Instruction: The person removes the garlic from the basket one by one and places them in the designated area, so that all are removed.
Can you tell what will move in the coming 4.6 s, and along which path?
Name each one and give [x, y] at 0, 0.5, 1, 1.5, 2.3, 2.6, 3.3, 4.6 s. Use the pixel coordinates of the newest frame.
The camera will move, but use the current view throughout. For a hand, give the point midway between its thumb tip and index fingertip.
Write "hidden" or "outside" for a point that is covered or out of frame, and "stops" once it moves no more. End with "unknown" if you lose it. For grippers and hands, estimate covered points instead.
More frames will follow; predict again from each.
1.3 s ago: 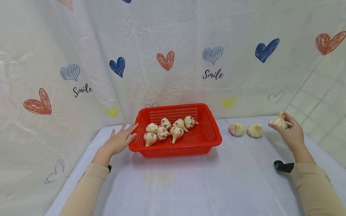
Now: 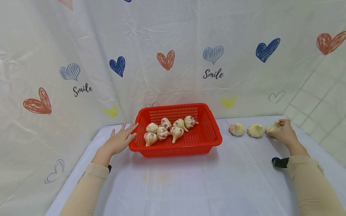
right hand: [281, 126] [279, 127] [282, 129] [287, 121] [256, 114] [239, 118] [204, 129] [186, 132]

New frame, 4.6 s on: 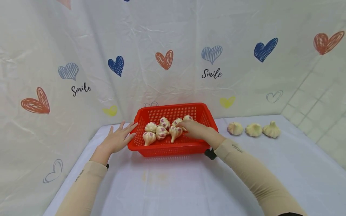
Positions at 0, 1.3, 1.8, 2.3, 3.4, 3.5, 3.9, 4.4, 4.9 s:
right hand: [185, 131] [180, 132] [181, 133] [181, 133] [180, 134] [180, 135] [183, 131] [177, 138] [181, 136]

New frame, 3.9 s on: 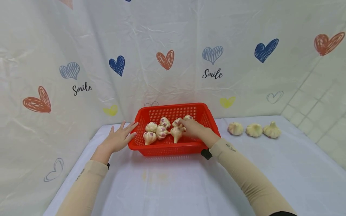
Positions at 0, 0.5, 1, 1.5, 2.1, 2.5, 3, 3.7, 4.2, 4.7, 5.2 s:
white garlic bulb: [177, 133] [173, 136] [181, 136] [183, 134] [186, 127] [190, 121] [202, 116] [229, 108] [253, 105] [278, 110] [290, 115]
right hand: [183, 131] [178, 137] [181, 135] [182, 130] [188, 127] [193, 122] [205, 116] [232, 106] [257, 103] [283, 108] [294, 112]

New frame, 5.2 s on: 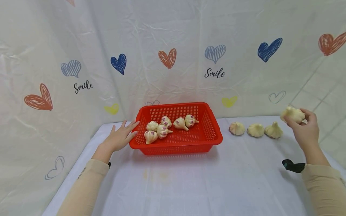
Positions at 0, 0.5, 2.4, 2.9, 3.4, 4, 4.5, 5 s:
white garlic bulb: [293, 115] [296, 123] hidden [294, 134] stops
right hand: [297, 113] [302, 120] unknown

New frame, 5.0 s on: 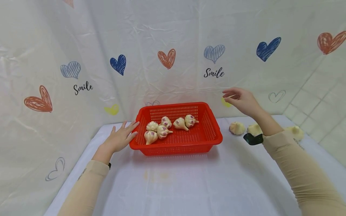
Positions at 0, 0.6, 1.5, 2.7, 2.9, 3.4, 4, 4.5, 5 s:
purple-streaked garlic bulb: [190, 121] [190, 121] [190, 121] [189, 123] [190, 120] [190, 115] [192, 112] [194, 112] [204, 113]
right hand: [228, 96] [206, 97] [194, 115] [194, 122] [195, 119] [195, 114] [196, 111] [199, 112] [210, 114]

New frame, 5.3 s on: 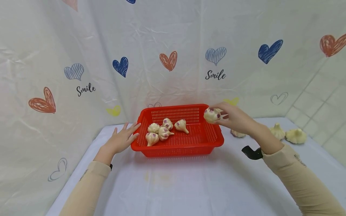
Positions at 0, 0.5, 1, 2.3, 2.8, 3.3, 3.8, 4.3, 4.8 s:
purple-streaked garlic bulb: [211, 115] [223, 116] [234, 121] [250, 134] [247, 140] [248, 140] [246, 141] stops
right hand: [217, 116] [228, 118] [239, 122] [253, 135] [248, 142] [249, 143] [250, 143] [251, 142] [253, 139]

